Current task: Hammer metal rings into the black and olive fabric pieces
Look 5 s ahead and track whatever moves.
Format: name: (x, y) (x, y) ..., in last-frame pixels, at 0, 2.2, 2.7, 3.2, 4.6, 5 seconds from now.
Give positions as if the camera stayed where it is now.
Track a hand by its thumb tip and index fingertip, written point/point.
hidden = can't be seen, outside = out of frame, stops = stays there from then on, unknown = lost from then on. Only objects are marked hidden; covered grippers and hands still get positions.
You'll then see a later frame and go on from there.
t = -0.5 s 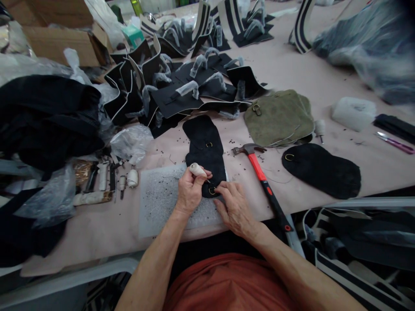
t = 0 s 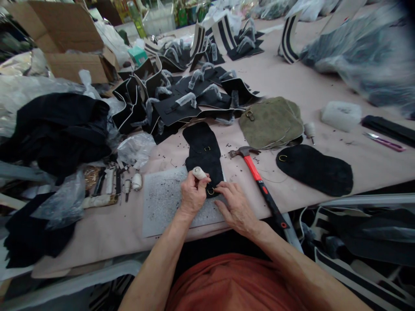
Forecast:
white-wrapped metal punch: (199, 175) hidden hidden (205, 179) (172, 172) (169, 176)

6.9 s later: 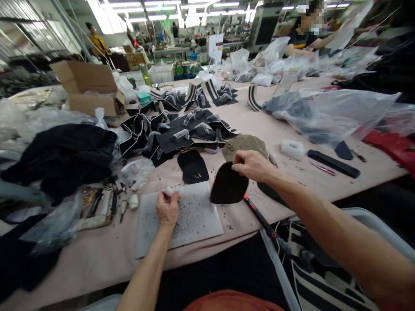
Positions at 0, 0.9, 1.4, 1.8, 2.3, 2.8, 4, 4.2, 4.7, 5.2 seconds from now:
white-wrapped metal punch: (169, 192) (185, 189) (183, 191) (184, 194) (184, 193) (189, 195) (193, 199) stops
red and black claw hammer: (253, 207) (253, 207) (253, 207) (253, 207) (253, 207) (253, 207) (225, 198) (257, 154) (242, 198) (250, 207)
black fabric piece with ring: (229, 184) (195, 194) (193, 194) (190, 161) stops
left hand: (177, 191)/(172, 195) (192, 192)/(188, 187) (190, 191)/(187, 189) (190, 194)/(186, 192) (190, 193)/(188, 192) (194, 197)/(192, 196) (197, 203)/(197, 199) stops
right hand: (233, 168)/(235, 168) (201, 208)/(199, 217) (202, 218)/(196, 213) (202, 221)/(195, 211) (202, 220)/(195, 211) (201, 222)/(194, 213) (221, 201)/(230, 205) (238, 178)/(235, 187) (240, 200)/(243, 211) (196, 214)/(196, 205)

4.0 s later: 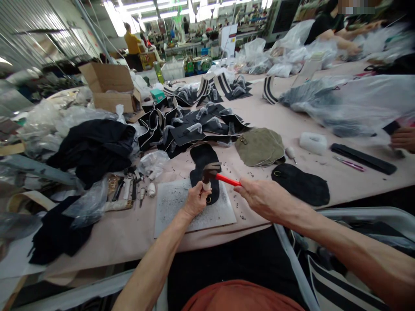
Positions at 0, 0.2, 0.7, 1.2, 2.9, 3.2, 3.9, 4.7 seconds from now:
white-wrapped metal punch: (206, 187) (206, 185) (206, 186) (206, 184) hidden (175, 179) (174, 182) (199, 178)
red and black claw hammer: (239, 184) (274, 137) (255, 188) (264, 198) stops
black fabric piece with ring: (302, 184) (302, 184) (302, 184) (302, 184) (302, 184) (311, 170) (224, 153) (211, 175)
right hand: (235, 187)/(244, 192) (254, 160)/(250, 172) (253, 190)/(256, 201) (209, 201)/(208, 193) (262, 161)/(259, 160) (283, 168)/(274, 166) (247, 161)/(250, 163) (219, 200)/(216, 203)

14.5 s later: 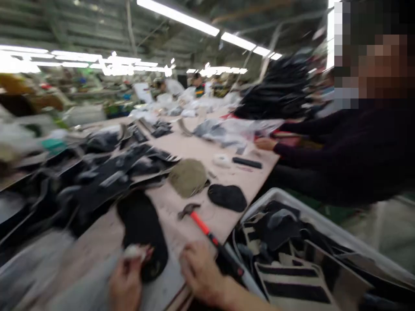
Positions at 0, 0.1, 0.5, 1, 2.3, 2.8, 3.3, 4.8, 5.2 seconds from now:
white-wrapped metal punch: hidden hidden (128, 262) (129, 262) (137, 259) (143, 261) (144, 260) (143, 261) (132, 266)
red and black claw hammer: (209, 233) (209, 233) (209, 233) (209, 233) (207, 232) (192, 233) (174, 228) (201, 235) (201, 235)
right hand: (188, 259)/(183, 255) (177, 275)/(169, 266) (161, 288)/(153, 279) (160, 288)/(152, 279) (202, 237)/(204, 228) (187, 233)/(190, 242) (167, 244)/(178, 245) (156, 244)/(160, 245) (156, 245)/(159, 242)

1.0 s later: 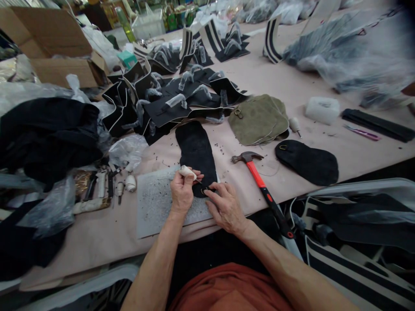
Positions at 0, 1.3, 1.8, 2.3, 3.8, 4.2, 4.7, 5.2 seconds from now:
white-wrapped metal punch: (187, 173) (195, 174) (200, 178) (200, 178) (199, 178) (191, 177) (179, 179) (149, 175)
red and black claw hammer: (262, 184) (262, 183) (257, 177) (260, 162) (260, 183) stops
black fabric piece with ring: (200, 162) (200, 162) (200, 162) (200, 162) (200, 162) (197, 156) (201, 173) (203, 166)
left hand: (192, 172)/(191, 171) (201, 176)/(201, 176) (204, 182)/(204, 178) (203, 182)/(204, 178) (204, 181)/(203, 176) (205, 172)/(193, 177) (193, 177)/(185, 178) (158, 170)/(153, 175)
right hand: (209, 202)/(203, 193) (256, 185)/(260, 178) (253, 175)/(253, 185) (249, 176)/(256, 183) (209, 170)/(211, 172) (209, 171)/(210, 169) (207, 175)/(208, 180) (200, 166)/(204, 165)

